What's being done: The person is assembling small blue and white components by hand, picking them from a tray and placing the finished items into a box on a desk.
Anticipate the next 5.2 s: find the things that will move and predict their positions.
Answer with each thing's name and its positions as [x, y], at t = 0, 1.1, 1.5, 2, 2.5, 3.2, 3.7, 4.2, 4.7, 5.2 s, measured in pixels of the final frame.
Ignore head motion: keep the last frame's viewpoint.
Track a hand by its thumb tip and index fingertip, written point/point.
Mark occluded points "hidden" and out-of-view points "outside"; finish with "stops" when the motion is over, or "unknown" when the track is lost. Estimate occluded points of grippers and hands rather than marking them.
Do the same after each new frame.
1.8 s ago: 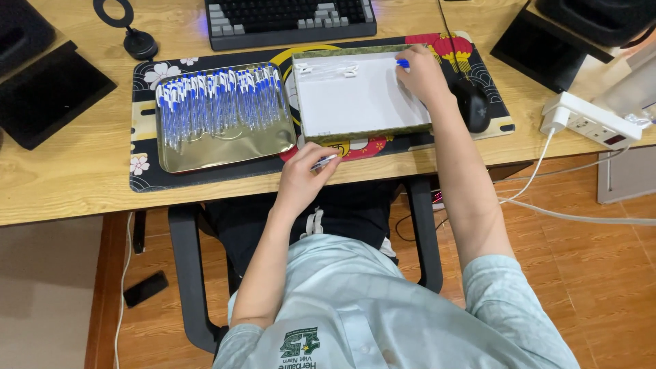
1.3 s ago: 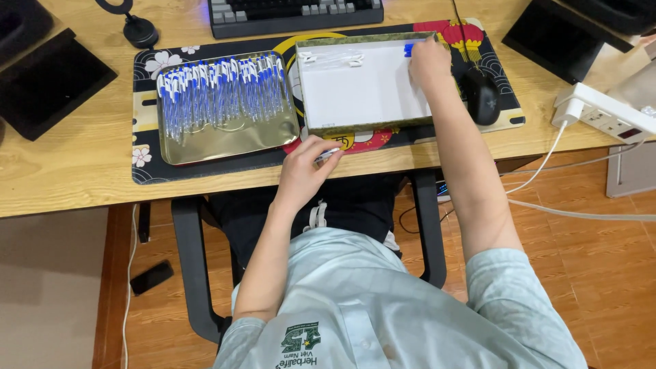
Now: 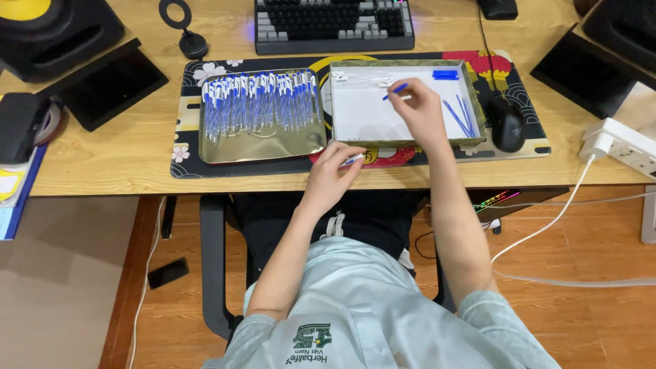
blue pen plunger: [395, 91] [367, 157] [363, 158] [363, 150] [370, 145] [366, 150] [373, 147] [375, 155] [370, 151] [359, 151]
left hand: [361, 161]/[365, 151] [360, 164]/[362, 155] [360, 168]/[364, 154] [341, 157]/[344, 150] [348, 157]/[350, 145] [344, 157]/[346, 150] [352, 159]/[350, 154] [356, 167]/[354, 161] [350, 165]/[349, 155] [341, 161]/[344, 153]
right hand: [388, 96]/[391, 89] [378, 151]/[372, 148] [369, 154]/[366, 149] [367, 156]/[361, 141] [390, 150]/[377, 136] [375, 159]/[369, 148] [502, 307]/[472, 301] [560, 256]/[544, 249] [370, 170]/[375, 144] [351, 170]/[362, 130]

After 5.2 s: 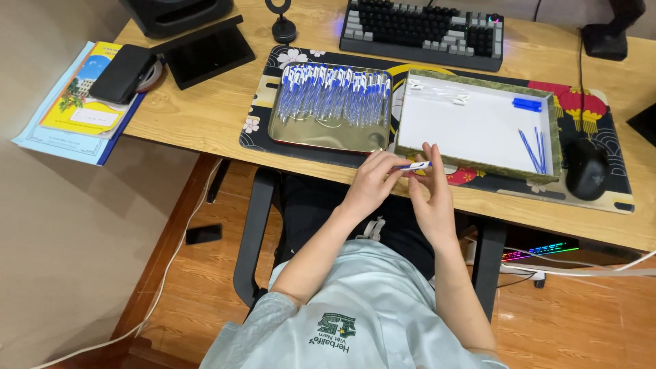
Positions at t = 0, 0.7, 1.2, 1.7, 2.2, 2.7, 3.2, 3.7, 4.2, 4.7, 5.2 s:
clear pen barrel with white clip: [405, 167] [392, 151] [305, 74] hidden hidden hidden hidden hidden hidden hidden hidden
blue pen plunger: [426, 164] [414, 141] hidden hidden hidden hidden hidden hidden hidden hidden hidden
clear pen barrel with white clip: [443, 99] [443, 99] [443, 99] [443, 99] [443, 99] [455, 94] [395, 134] [393, 136] [396, 136] [400, 137] [401, 144]
left hand: [404, 170]/[411, 162] [393, 155]/[393, 145] [308, 77]/[307, 67] [364, 73]/[365, 68] [425, 98]/[426, 98] [439, 104]/[439, 96] [392, 154]/[395, 137] [392, 157]/[395, 140] [394, 157]/[398, 140] [395, 159]/[399, 142] [396, 160]/[403, 149]
right hand: [413, 180]/[436, 143] [426, 173]/[415, 169] [423, 174]/[409, 174] [422, 175]/[408, 173] [422, 177]/[408, 173] [423, 177]/[409, 172] [435, 122]/[430, 113] [401, 145]/[404, 137] [414, 148]/[411, 145] [414, 143]/[417, 141] [440, 126]/[432, 116]

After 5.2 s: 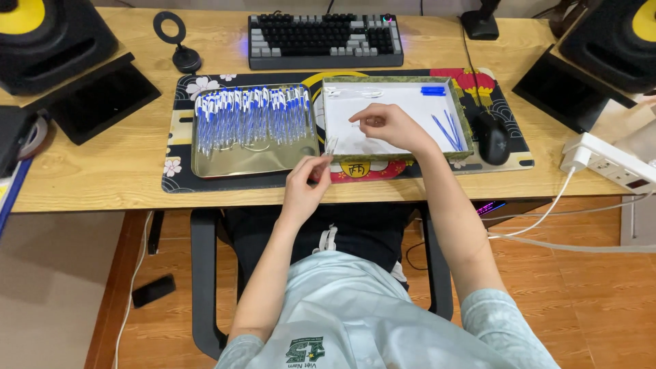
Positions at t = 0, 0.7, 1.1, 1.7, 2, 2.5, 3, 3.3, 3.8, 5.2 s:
clear pen barrel with white clip: [329, 154] [336, 151] [338, 154] [337, 143] [342, 146] [340, 140] [345, 137] [348, 136] [348, 139] [335, 148]
blue ink refill: [451, 129] [451, 129] [451, 129] [451, 129] [451, 129] [451, 129] [451, 129] [451, 129] [451, 129] [436, 128]
left hand: [329, 170]/[332, 159] [329, 164]/[336, 147] [329, 164]/[337, 149] [324, 152]/[333, 141] [326, 153]/[338, 145] [334, 148]/[338, 133] [359, 362]/[367, 359] [341, 368]/[359, 367] [400, 357]/[455, 347] [339, 155]/[347, 139]
right hand: [361, 129]/[351, 121] [364, 122]/[359, 122] [356, 132]/[354, 132] [359, 132]/[356, 132] [359, 132]/[356, 132] [356, 135]/[354, 125] [365, 127]/[362, 122] [364, 129]/[360, 124] [366, 130]/[364, 126] [439, 139]/[442, 137]

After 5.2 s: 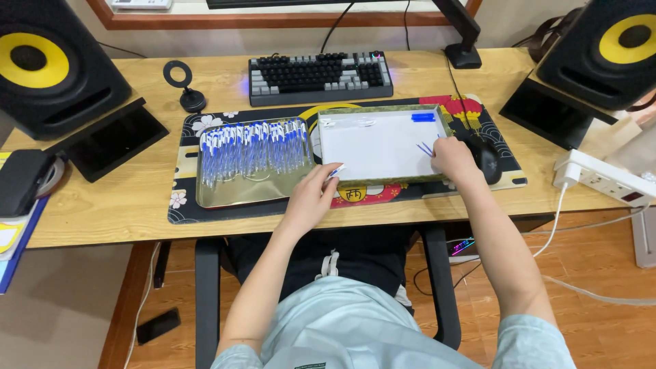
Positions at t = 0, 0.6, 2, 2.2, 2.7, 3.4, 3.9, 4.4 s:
clear pen barrel with white clip: [332, 174] [324, 167] [329, 165] [329, 168] [323, 168] [325, 167] [325, 170] [320, 169]
blue ink refill: [430, 152] [370, 162] [378, 140] [371, 141] [325, 167] [327, 165] [327, 169] [319, 169]
blue pen plunger: [423, 120] [423, 120] [423, 120] [423, 120] [421, 120] [418, 120] [396, 137] [356, 144]
left hand: [336, 181]/[344, 166] [342, 175]/[338, 160] [335, 167]/[334, 157] [335, 168]/[336, 159] [329, 171]/[331, 159] [330, 170]/[332, 160] [332, 172]/[334, 161] [322, 173]/[328, 159]
right hand: [434, 162]/[437, 160] [381, 168]/[378, 162] [392, 128]/[388, 125] [386, 126]/[383, 123] [404, 127]/[401, 125] [420, 124]/[421, 125] [399, 139]/[394, 129] [357, 139]/[357, 132]

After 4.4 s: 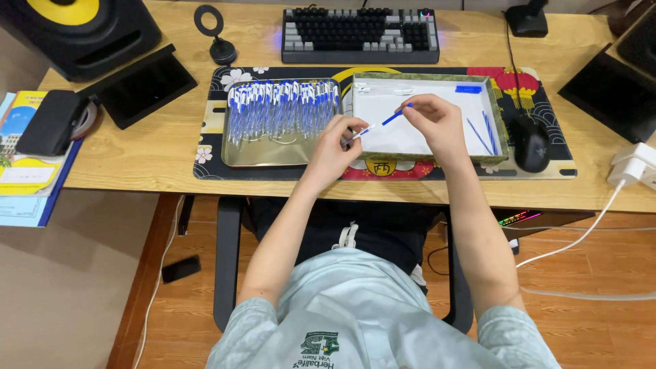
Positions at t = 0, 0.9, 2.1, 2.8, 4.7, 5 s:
clear pen barrel with white clip: [356, 137] [360, 140] [360, 137] [315, 108] [274, 106] [274, 106]
blue pen plunger: [397, 114] [387, 124] [382, 124] [327, 97] [274, 84] [274, 84]
clear pen barrel with white clip: [393, 91] [393, 91] [393, 91] [393, 91] [403, 82] [348, 76]
left hand: [357, 142]/[366, 128] [362, 143]/[372, 130] [363, 144]/[366, 132] [325, 112]/[322, 105] [388, 89]/[389, 86] [348, 79]/[350, 74]
right hand: [402, 108]/[402, 100] [388, 125]/[386, 117] [395, 141]/[385, 123] [404, 138]/[396, 118] unknown

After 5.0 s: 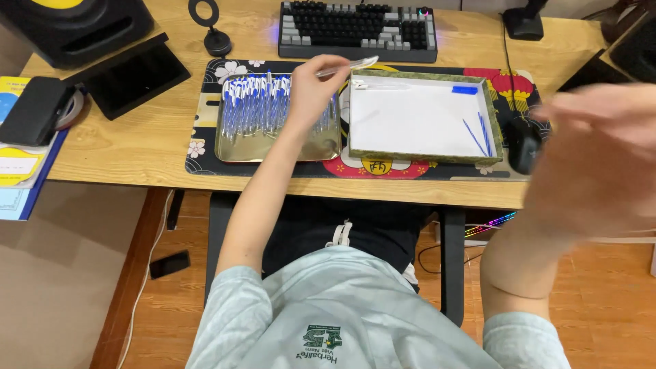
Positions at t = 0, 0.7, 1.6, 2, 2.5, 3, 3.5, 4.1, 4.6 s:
clear pen barrel with white clip: [348, 67] [347, 165] [357, 166] [356, 167] [359, 167] hidden hidden [388, 90] [388, 90]
blue ink refill: [475, 137] [475, 137] [475, 137] [475, 137] [475, 137] [475, 137] [470, 123] [456, 125] [448, 115]
left hand: [349, 70]/[351, 65] [347, 144]/[353, 141] [359, 145]/[365, 141] [360, 146]/[364, 142] [363, 145]/[367, 141] [405, 113]/[409, 103] [394, 106]/[400, 100] [380, 84]/[387, 79] [337, 69]/[331, 74]
right hand: [599, 192]/[577, 146] [364, 151]/[362, 131] [365, 142]/[362, 144] [411, 141]/[422, 155] [365, 135]/[360, 145] [464, 109]/[462, 108] [470, 132]/[474, 131] [469, 133]/[467, 138] [455, 128]/[458, 131]

